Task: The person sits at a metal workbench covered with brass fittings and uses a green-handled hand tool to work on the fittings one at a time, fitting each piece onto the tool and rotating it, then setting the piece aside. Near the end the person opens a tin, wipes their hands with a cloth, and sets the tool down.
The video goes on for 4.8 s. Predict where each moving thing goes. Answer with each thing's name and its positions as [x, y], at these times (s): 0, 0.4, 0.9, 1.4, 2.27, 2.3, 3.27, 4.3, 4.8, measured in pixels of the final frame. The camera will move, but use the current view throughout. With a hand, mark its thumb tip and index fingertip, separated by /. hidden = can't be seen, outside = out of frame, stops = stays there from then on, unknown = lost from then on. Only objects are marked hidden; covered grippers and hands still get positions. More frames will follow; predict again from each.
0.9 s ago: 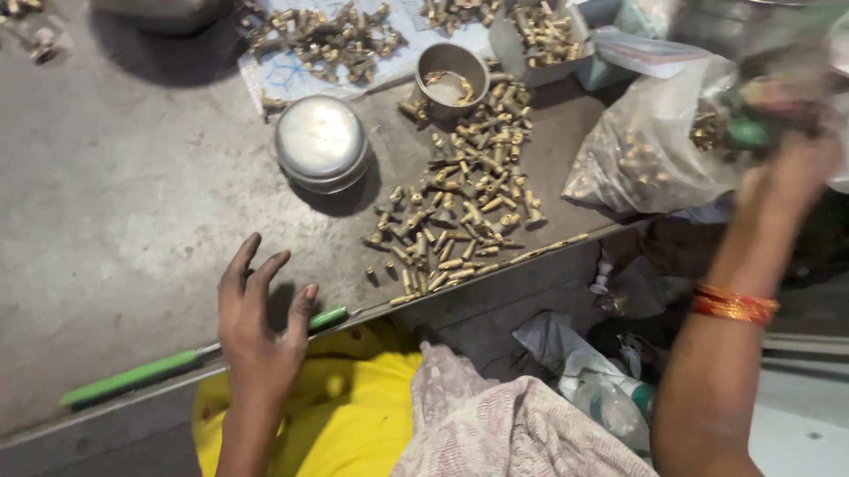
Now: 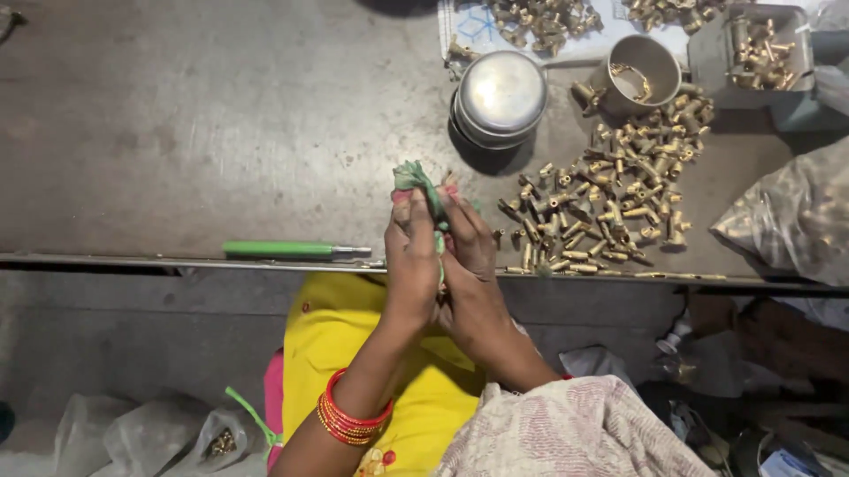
green and pink cloth rag: [427, 205] [406, 232] [402, 219] [375, 231] [408, 240] [410, 239] [406, 224] hidden hidden
left hand: [419, 198]/[444, 192] [369, 196]/[420, 179] [406, 217]/[405, 187] [349, 208]/[376, 195] [389, 218]/[433, 241] [385, 217]/[433, 232] [427, 264]/[399, 207] [400, 287]/[384, 235] [323, 240]/[311, 211]
right hand: [431, 273]/[427, 227] [453, 290]/[440, 201] [410, 268]/[404, 215] [437, 305]/[383, 253] [465, 294]/[435, 235] [463, 298]/[426, 230] [407, 291]/[392, 225] unknown

